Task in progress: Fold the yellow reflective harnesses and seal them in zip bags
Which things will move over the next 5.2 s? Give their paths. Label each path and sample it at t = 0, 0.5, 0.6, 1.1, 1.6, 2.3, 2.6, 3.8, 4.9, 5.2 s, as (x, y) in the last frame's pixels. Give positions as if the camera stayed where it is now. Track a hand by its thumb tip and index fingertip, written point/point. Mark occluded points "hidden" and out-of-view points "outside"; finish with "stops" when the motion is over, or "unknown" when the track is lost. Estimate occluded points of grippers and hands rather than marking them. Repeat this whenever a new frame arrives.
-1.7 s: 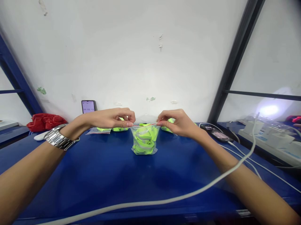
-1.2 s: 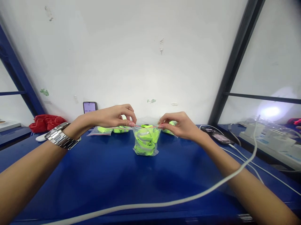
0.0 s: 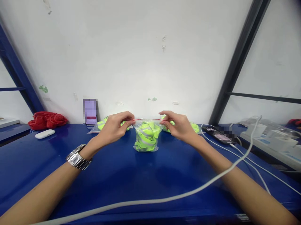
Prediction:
zip bag packed with yellow harness: (147, 136) (147, 136) (147, 136) (148, 136) (148, 138) (148, 138) (148, 139) (148, 143) (148, 140) (151, 153)
left hand: (135, 122)/(133, 123) (135, 121)/(134, 124) (134, 121)/(134, 124) (134, 123)/(132, 125) (139, 125)/(138, 126) (139, 127)/(138, 127) (142, 129)/(141, 130) (147, 136)/(146, 136) (131, 133)/(133, 137) (150, 165)/(147, 148)
right hand: (162, 121)/(161, 117) (163, 122)/(163, 124) (163, 122)/(164, 125) (164, 123)/(165, 126) (161, 126)/(161, 128) (160, 127)/(160, 128) (158, 129)/(158, 130) (155, 135)/(152, 136) (166, 135)/(166, 138) (160, 156)/(169, 157)

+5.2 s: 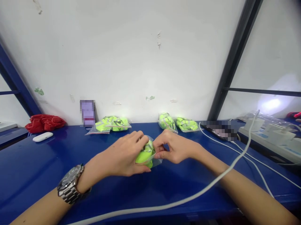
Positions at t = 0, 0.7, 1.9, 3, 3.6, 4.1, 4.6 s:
zip bag packed with yellow harness: (147, 153) (138, 122) stops
yellow reflective harness with black buckle: (167, 122) (165, 121) (154, 133) (154, 135) (152, 137) (154, 136) (148, 149)
clear zip bag: (167, 123) (165, 121) (153, 133) (154, 137) (152, 138) (155, 136) (158, 136)
left hand: (147, 165)/(144, 148) (138, 128)/(143, 121) (142, 140)/(139, 143) (149, 148)/(145, 134) (147, 150)/(143, 137) (144, 146)/(147, 146) (144, 163)/(144, 164)
right hand: (157, 155)/(166, 156) (169, 128)/(171, 126) (162, 127)/(164, 131) (163, 127)/(162, 131) (162, 128)/(165, 134) (164, 127)/(164, 131) (165, 127)/(163, 131)

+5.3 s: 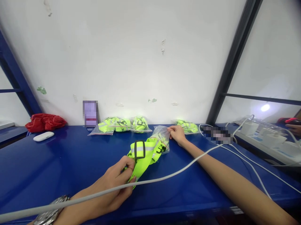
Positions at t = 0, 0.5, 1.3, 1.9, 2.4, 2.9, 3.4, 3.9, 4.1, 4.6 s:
yellow reflective harness with black buckle: (146, 155) (135, 165) (140, 143) (137, 144) (148, 135) (137, 146) (132, 149) (136, 155) (137, 155) (142, 145)
clear zip bag: (161, 137) (160, 135) (157, 130) (162, 130) stops
left hand: (130, 179)/(133, 181) (113, 155)/(111, 160) (130, 147)/(125, 148) (150, 163)/(143, 164) (148, 162)/(136, 166) (123, 141)/(117, 147) (157, 179)/(150, 169) (142, 158)/(137, 166) (140, 158)/(138, 165) (142, 152)/(141, 151)

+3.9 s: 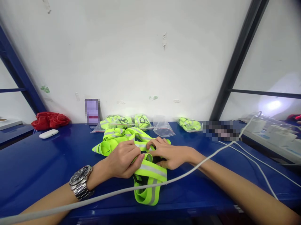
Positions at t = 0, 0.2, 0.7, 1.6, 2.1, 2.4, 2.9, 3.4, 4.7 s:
yellow reflective harness with black buckle: (136, 153) (137, 153) (142, 143) (152, 128) (160, 127) (180, 86) (151, 124) (151, 126) (150, 127)
left hand: (142, 155)/(137, 164) (140, 156)/(138, 162) (142, 150)/(141, 149) (131, 148)/(135, 144) unknown
right hand: (159, 162)/(154, 163) (159, 163)/(156, 159) (165, 125)/(167, 124) (182, 105)/(182, 109) (187, 98)/(182, 102) (226, 47)/(214, 64) (156, 143)/(159, 145) (159, 155)/(157, 151) (162, 152)/(158, 148)

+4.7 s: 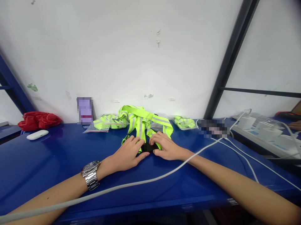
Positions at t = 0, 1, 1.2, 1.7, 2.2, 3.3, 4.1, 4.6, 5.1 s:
left hand: (149, 153)/(146, 148) (140, 155)/(143, 142) (141, 156)/(143, 144) (139, 153)/(139, 138) (139, 154)/(141, 139) (151, 146)/(154, 139) (144, 118)/(144, 117) (150, 128)/(150, 126) (150, 124)/(147, 123)
right hand: (155, 150)/(151, 146) (157, 157)/(151, 141) (157, 157)/(153, 142) (162, 148)/(159, 135) (160, 154)/(154, 139) (156, 143)/(158, 130) (145, 144)/(140, 131) (156, 127)/(158, 126) (154, 130)/(155, 128)

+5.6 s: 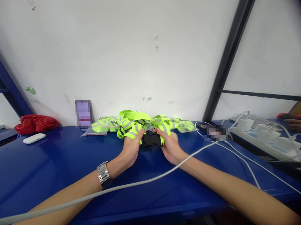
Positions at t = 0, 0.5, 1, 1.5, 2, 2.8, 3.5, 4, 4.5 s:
yellow reflective harness with black buckle: (144, 128) (144, 129) (144, 130) (137, 135) (135, 136) (129, 139) (125, 144) (121, 147) (121, 147)
left hand: (146, 128)/(143, 127) (147, 132)/(144, 126) (143, 137)/(143, 133) (140, 150)/(147, 143) (144, 149)/(147, 144) (154, 166)/(154, 163) (144, 169)/(145, 167) (142, 166)/(144, 167) unknown
right hand: (156, 129)/(157, 130) (154, 134)/(156, 128) (157, 133)/(154, 134) (155, 147)/(154, 144) (154, 150)/(150, 146) (139, 160)/(145, 152) (151, 154)/(148, 152) (150, 166)/(143, 159) (147, 164)/(147, 160)

